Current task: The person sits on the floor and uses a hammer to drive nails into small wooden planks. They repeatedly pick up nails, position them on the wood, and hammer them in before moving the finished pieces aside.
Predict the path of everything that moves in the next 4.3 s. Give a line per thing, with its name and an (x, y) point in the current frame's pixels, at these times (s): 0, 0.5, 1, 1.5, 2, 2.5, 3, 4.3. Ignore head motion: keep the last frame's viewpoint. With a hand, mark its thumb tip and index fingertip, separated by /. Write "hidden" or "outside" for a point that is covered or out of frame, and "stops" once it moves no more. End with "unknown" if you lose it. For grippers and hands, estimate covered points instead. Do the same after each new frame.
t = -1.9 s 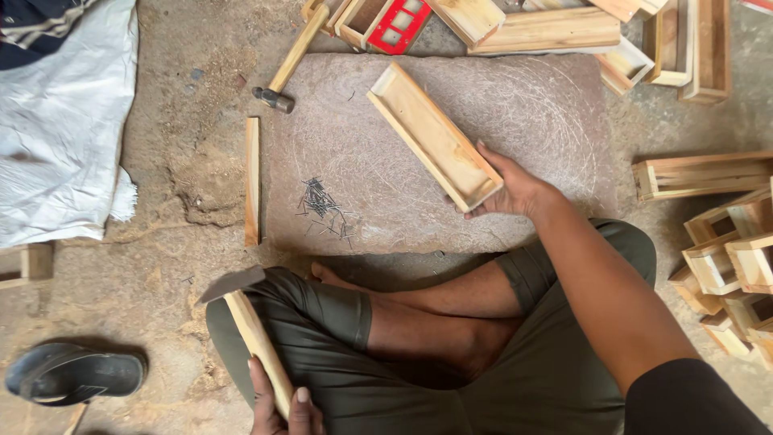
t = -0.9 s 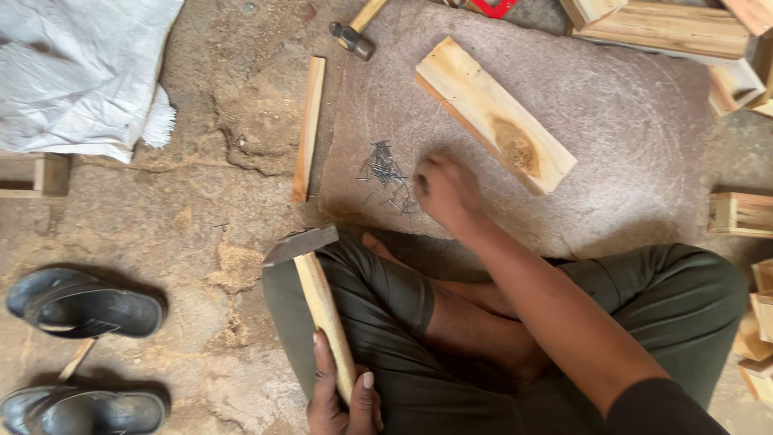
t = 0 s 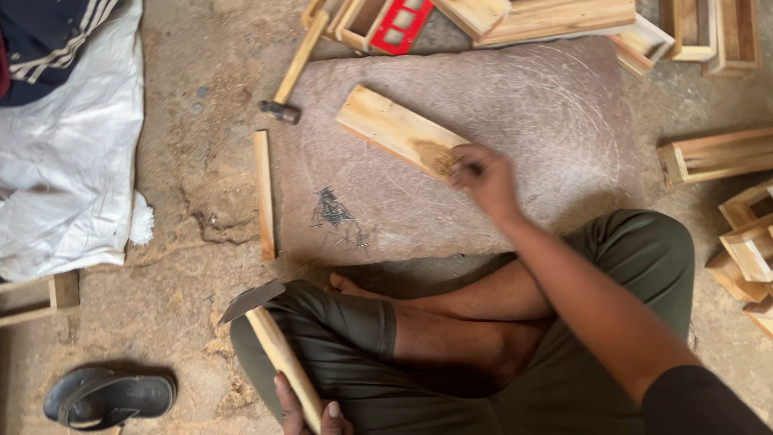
flat-headed hammer with wooden handle: (279, 353) (264, 352) (272, 352) (269, 350) (261, 354) (456, 188) (475, 129) (448, 203)
left hand: (326, 404)/(274, 385) (313, 395)/(265, 381) (321, 396)/(276, 380) (315, 396)/(275, 381) (311, 400)/(263, 387) (453, 258)/(447, 210) (467, 205)/(471, 152) (446, 259)/(437, 214)
right hand: (454, 170)/(451, 154) (476, 138)/(478, 129) (474, 138)/(475, 129) (474, 139)/(475, 130) (475, 137)/(474, 131) (473, 139)/(488, 115) (474, 138)/(499, 104) (460, 199)/(487, 143)

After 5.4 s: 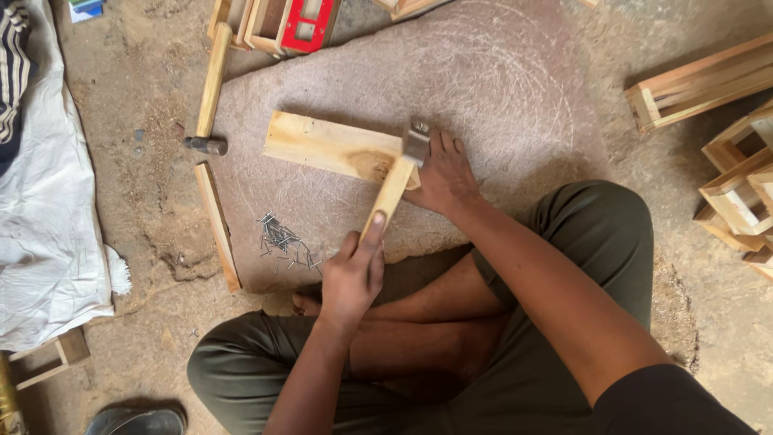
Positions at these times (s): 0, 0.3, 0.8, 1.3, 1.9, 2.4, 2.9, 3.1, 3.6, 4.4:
flat-headed hammer with wooden handle: (390, 193) (378, 184) (373, 187) (376, 175) (351, 195) (355, 195) (382, 183) (386, 187) (386, 181) (368, 174)
left hand: (376, 239)/(377, 204) (373, 245)/(362, 210) (381, 241)/(369, 211) (386, 233)/(368, 191) (372, 252)/(344, 219) (372, 257)/(347, 220) (394, 250)/(373, 208) (397, 243)/(378, 198) (388, 254)/(378, 210) (379, 243)/(357, 201)

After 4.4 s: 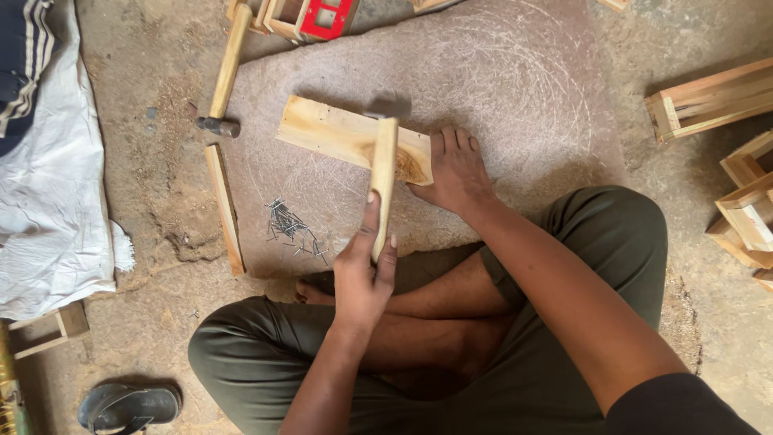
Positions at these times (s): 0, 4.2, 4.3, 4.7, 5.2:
flat-headed hammer with wooden handle: (383, 172) hidden (231, 354) (205, 366) (215, 362)
narrow wooden box with knotted base: (355, 140) (435, 108) (469, 148) (414, 185) (414, 185)
right hand: (413, 188)/(435, 135) (494, 158)/(491, 92) (530, 191)/(520, 118) (380, 237)/(353, 212) (297, 262)/(300, 251)

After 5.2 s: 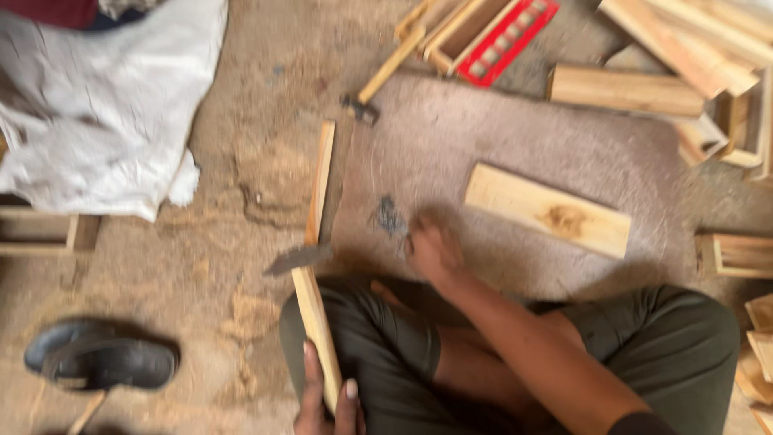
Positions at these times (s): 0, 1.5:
flat-headed hammer with wooden handle: (313, 314) (280, 290)
left hand: (342, 379)/(303, 345) (331, 345)/(285, 320)

